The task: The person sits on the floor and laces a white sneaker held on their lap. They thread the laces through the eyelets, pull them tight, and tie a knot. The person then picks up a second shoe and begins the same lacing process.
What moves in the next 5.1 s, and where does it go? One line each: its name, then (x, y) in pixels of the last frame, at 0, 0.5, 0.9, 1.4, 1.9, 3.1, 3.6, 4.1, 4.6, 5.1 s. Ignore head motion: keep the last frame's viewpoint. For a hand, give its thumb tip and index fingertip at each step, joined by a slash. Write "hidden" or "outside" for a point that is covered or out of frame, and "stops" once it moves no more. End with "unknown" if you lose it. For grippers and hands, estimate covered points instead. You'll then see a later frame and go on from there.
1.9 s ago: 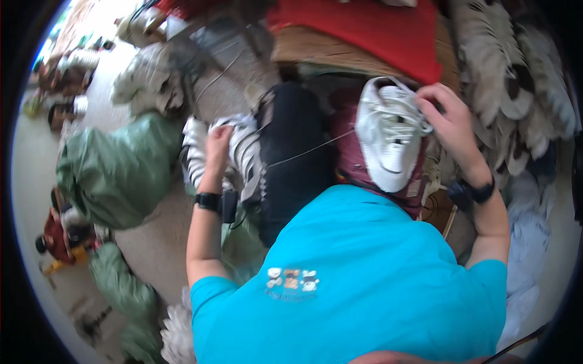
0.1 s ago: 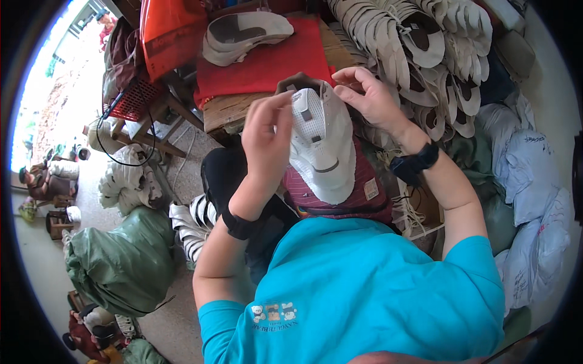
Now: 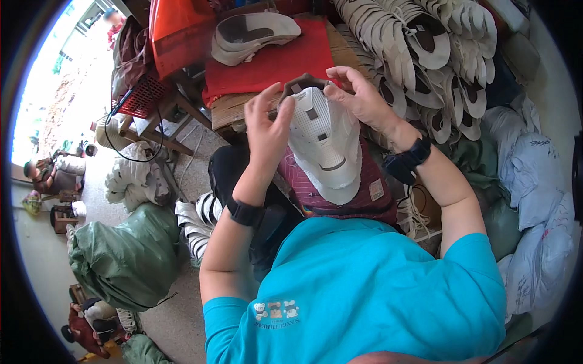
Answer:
white mesh sneaker upper: (326, 142) (329, 146) (319, 148) (316, 152) (333, 148) (320, 145) (320, 145) (320, 145) (320, 145) (326, 145)
flat white shoelace: hidden hidden hidden (406, 181) (417, 191) (340, 153) (324, 150) (310, 155) (312, 150) (341, 138)
left hand: (291, 102)/(282, 88) (317, 108)/(305, 97) (304, 110)/(290, 103) (298, 113)/(286, 107) (317, 124)/(295, 102) (330, 153)/(335, 161) (310, 160)/(316, 164) (300, 144)/(304, 158) (301, 147)/(308, 153) (313, 146)/(316, 137)
right hand: (327, 90)/(329, 71) (330, 105)/(329, 93) (395, 126)/(389, 129) (406, 176)/(411, 180) (418, 164)/(418, 165) (349, 139)/(333, 132) (340, 143)/(340, 142) (301, 142)/(296, 140) (318, 142)/(319, 138) (338, 141)/(340, 135)

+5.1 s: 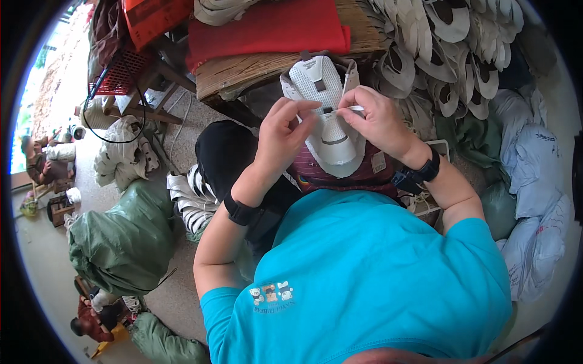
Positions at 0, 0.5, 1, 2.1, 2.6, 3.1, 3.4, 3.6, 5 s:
flat white shoelace: (346, 109) (342, 110) (337, 111) (332, 110) (234, 135) (262, 144) (282, 133) (301, 121) (342, 105)
left hand: (313, 117)/(317, 107) (316, 120)/(325, 109) (316, 125)/(322, 115) (322, 114)/(318, 111) (139, 182)/(139, 178) (184, 134)/(188, 121) (263, 103)/(261, 85) (278, 103)/(284, 99) (310, 116)/(311, 120)
right hand: (343, 112)/(345, 106) (343, 111)/(347, 106) (334, 115)/(336, 111) (334, 111)/(335, 103) (341, 110)/(339, 105) (341, 110)/(339, 103) (352, 109)/(352, 102) (372, 112)/(374, 108) (436, 124)/(432, 119)

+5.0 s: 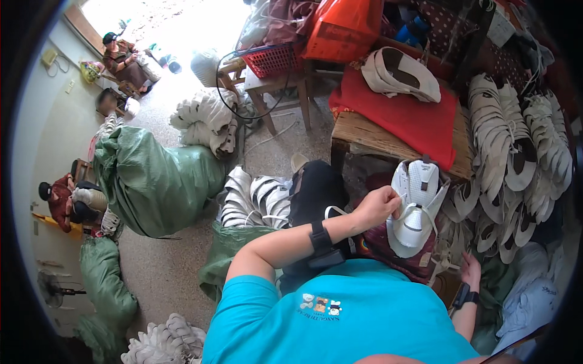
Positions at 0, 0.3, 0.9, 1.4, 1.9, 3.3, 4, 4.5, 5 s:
white mesh sneaker upper: (414, 207) (414, 207) (414, 207) (413, 208) (416, 208) (425, 211) (422, 209) (433, 210) (433, 208)
left hand: (401, 201)/(398, 205) (402, 203)/(399, 207) (400, 206)/(396, 215) (398, 205)/(392, 211) (399, 205)/(401, 197) (422, 189)/(417, 184) (415, 195)/(411, 193) (428, 167)/(427, 166) (425, 154)/(426, 148)
right hand: (469, 256)/(468, 251) (452, 216)/(446, 214) (434, 208)/(433, 207) (429, 209)/(430, 206) (426, 212)/(431, 205) (430, 213)/(435, 204) (425, 196)/(427, 199) (436, 176)/(432, 176) (441, 157)/(439, 152)

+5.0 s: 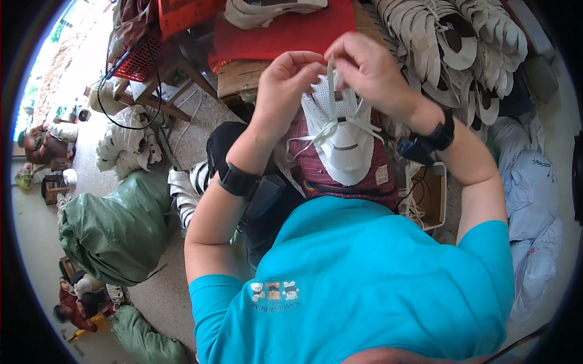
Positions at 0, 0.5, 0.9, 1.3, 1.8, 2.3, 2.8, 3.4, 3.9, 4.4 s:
flat white shoelace: (333, 120) (359, 89) (327, 102) (339, 94) (333, 96) (313, 93) (339, 116) stops
left hand: (318, 66)/(318, 59) (348, 99)/(365, 124) (273, 28)/(311, 49) outside/(369, 18) outside (172, 46)/(192, 35) (140, 127)/(140, 126) (281, 96)/(290, 99) (313, 122)/(318, 134) (320, 122)/(316, 122)
right hand: (336, 60)/(332, 56) outside (364, 125)/(364, 119) (335, 132)/(337, 121) (331, 128)/(328, 114) (369, 49)/(347, 51) (468, 91)/(465, 83) (386, 99)/(379, 93) (364, 117)/(362, 127) (363, 116)/(370, 127)

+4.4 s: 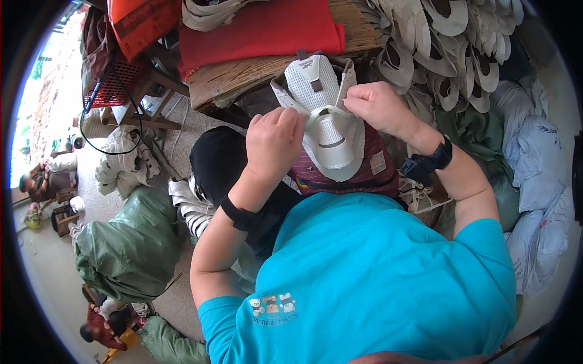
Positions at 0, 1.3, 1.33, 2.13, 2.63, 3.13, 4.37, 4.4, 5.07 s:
flat white shoelace: (324, 109) (324, 109) (324, 108) (324, 112) (286, 149) (290, 130) (345, 101) (346, 101) (322, 100)
left hand: (302, 117)/(297, 116) (301, 91)/(303, 100) (303, 91)/(304, 101) (291, 73)/(306, 84) (163, 28)/(208, 45) (238, 98)/(256, 104) (324, 118)/(334, 107) (327, 115)/(340, 105) (126, 118)/(130, 102)
right hand: (350, 102)/(359, 114) (332, 93)/(343, 93) (331, 92)/(341, 92) (327, 77)/(333, 79) (297, 103)/(280, 100) (298, 113)/(290, 101) (328, 26)/(317, 20) (331, 26)/(320, 20) (442, 26)/(438, 18)

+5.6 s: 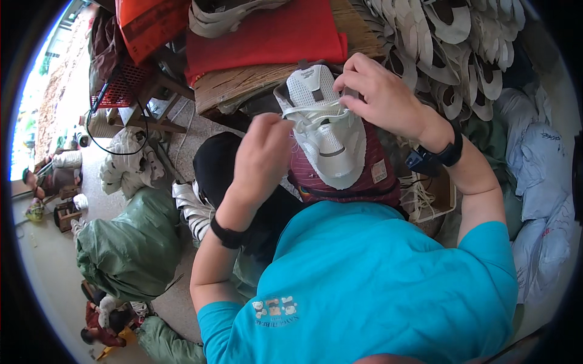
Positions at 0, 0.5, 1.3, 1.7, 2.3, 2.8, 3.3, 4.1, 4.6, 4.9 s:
left hand: (289, 138)/(292, 125) (295, 128)/(286, 122) (305, 122)/(300, 119) (300, 126)/(295, 112) (254, 113)/(256, 128) (248, 114)/(253, 123) (156, 142)/(159, 136) (133, 167)/(135, 154) (258, 115)/(265, 105) (269, 111)/(277, 111)
right hand: (349, 97)/(345, 90) (334, 103)/(333, 98) (346, 122)/(347, 114) (353, 126)/(356, 119) (341, 105)/(340, 98) (344, 93)/(356, 98) (397, 100)/(397, 102) (477, 98)/(471, 95) (357, 101)/(351, 99) (353, 102)/(356, 105)

